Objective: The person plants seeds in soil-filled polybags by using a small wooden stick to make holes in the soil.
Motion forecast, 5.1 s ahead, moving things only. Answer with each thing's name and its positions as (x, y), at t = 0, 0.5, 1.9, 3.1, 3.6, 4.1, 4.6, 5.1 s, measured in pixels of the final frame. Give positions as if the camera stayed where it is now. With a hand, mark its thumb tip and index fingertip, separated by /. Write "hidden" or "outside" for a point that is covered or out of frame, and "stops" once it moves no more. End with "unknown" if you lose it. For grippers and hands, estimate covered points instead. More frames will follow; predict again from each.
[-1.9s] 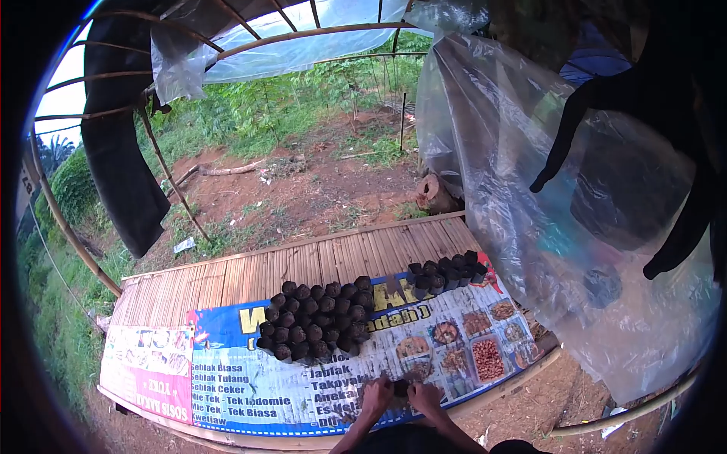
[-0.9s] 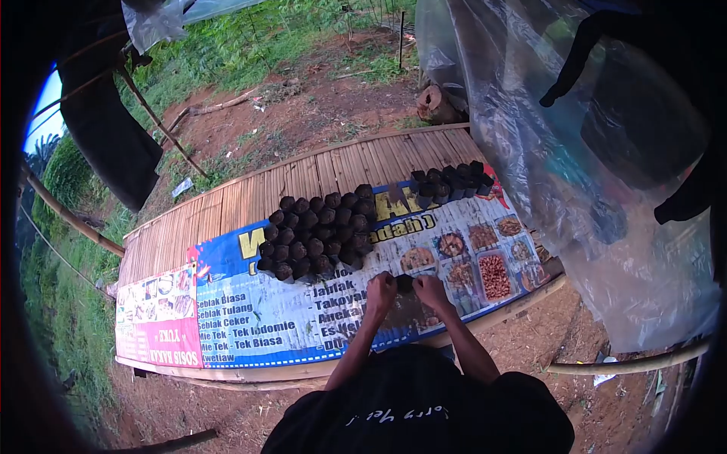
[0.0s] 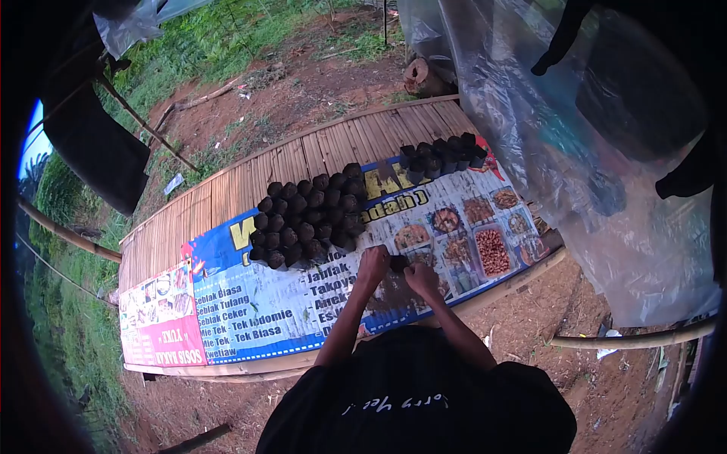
black soil-filled polybag: (399, 263) (399, 270) (397, 273) (401, 279) (404, 278) (403, 278) stops
left hand: (388, 256)/(386, 255) (388, 269)/(384, 269) (386, 271)/(383, 270) (391, 274)/(388, 274) (395, 268)/(391, 266) (391, 273)/(389, 273) (386, 273)/(382, 273) (387, 269)/(381, 268)
right hand: (403, 268)/(410, 270) (407, 265)/(412, 268) (405, 272)/(412, 275) (409, 279)/(414, 283) (407, 284)/(415, 286) (412, 275)/(416, 279) (404, 268)/(410, 270) (402, 279)/(411, 284)

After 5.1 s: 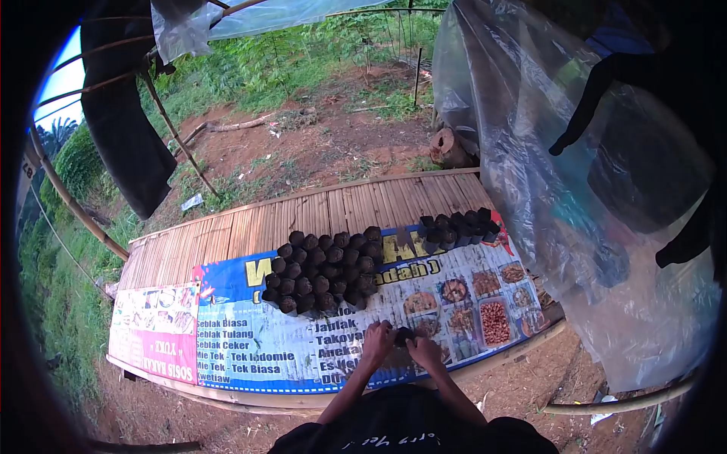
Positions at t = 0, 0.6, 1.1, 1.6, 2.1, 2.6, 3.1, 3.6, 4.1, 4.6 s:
right hand: (406, 341)/(414, 346) (408, 337)/(413, 341) (404, 330)/(409, 332) (402, 339)/(409, 344) (405, 337)/(410, 340) (404, 334)/(408, 336) (403, 336)/(411, 340) (407, 336)/(411, 340) (405, 330)/(411, 332) (404, 333)/(412, 338)

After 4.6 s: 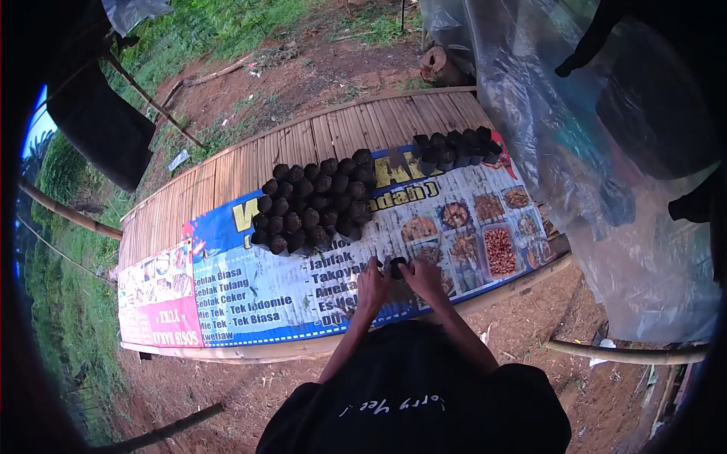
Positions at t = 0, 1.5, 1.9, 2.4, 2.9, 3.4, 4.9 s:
black soil-filled polybag: (398, 268) (403, 277) (405, 276) (408, 275) (408, 276) (453, 239) (500, 165)
left hand: (388, 269)/(380, 269) (393, 276)/(390, 273) (397, 275)/(392, 273) (391, 274)/(390, 270) (395, 286)/(393, 271) (442, 253)/(437, 236) (495, 184)/(489, 173)
right hand: (403, 265)/(412, 269) (411, 277)/(417, 279) (414, 275)/(419, 277) (421, 276)/(422, 275) (411, 286)/(417, 270) (450, 250)/(456, 237) (503, 183)/(505, 172)

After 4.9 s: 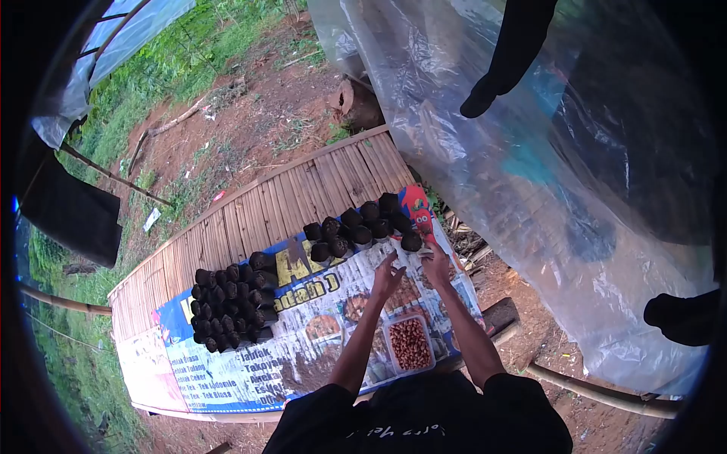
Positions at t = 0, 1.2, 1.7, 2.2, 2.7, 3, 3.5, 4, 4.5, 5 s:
black soil-filled polybag: (262, 334) (262, 334) (254, 329) (262, 336) (316, 351) (325, 359) (322, 360) (321, 360) (321, 360) (314, 363)
small wooden stick: hidden hidden hidden hidden hidden hidden hidden (340, 347) (329, 349) (312, 365)
left hand: (405, 267)/(397, 252) (262, 354)/(264, 350) (245, 333)/(245, 338) (252, 344)/(250, 342) (306, 361)/(302, 359) (316, 365)/(310, 365) (313, 362)/(306, 367) (309, 361)/(304, 359) (308, 361)/(306, 361) (326, 369)/(313, 352)
right hand: (421, 257)/(424, 242) (295, 349)/(294, 343) (251, 331)/(268, 330) (265, 337)/(272, 336) (321, 351)/(328, 351) (331, 358)/(337, 360) (343, 352)/(341, 344) (339, 348)/(342, 342) (328, 354)/(331, 347) (315, 369)/(314, 365)

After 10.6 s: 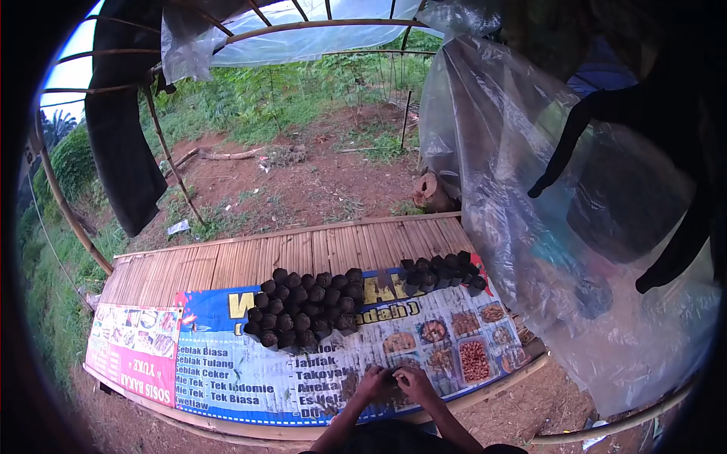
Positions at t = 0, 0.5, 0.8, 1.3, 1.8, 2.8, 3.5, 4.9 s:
small wooden stick: hidden (397, 378) (397, 378) (398, 375) (399, 372) (397, 373) (424, 360) hidden
right hand: (399, 379)/(399, 374) (398, 379)/(398, 374) (398, 377)/(398, 374) (399, 376)/(399, 373) (400, 374)/(400, 372) (398, 375)/(399, 372) (426, 357)/(432, 359) (475, 353)/(478, 352)

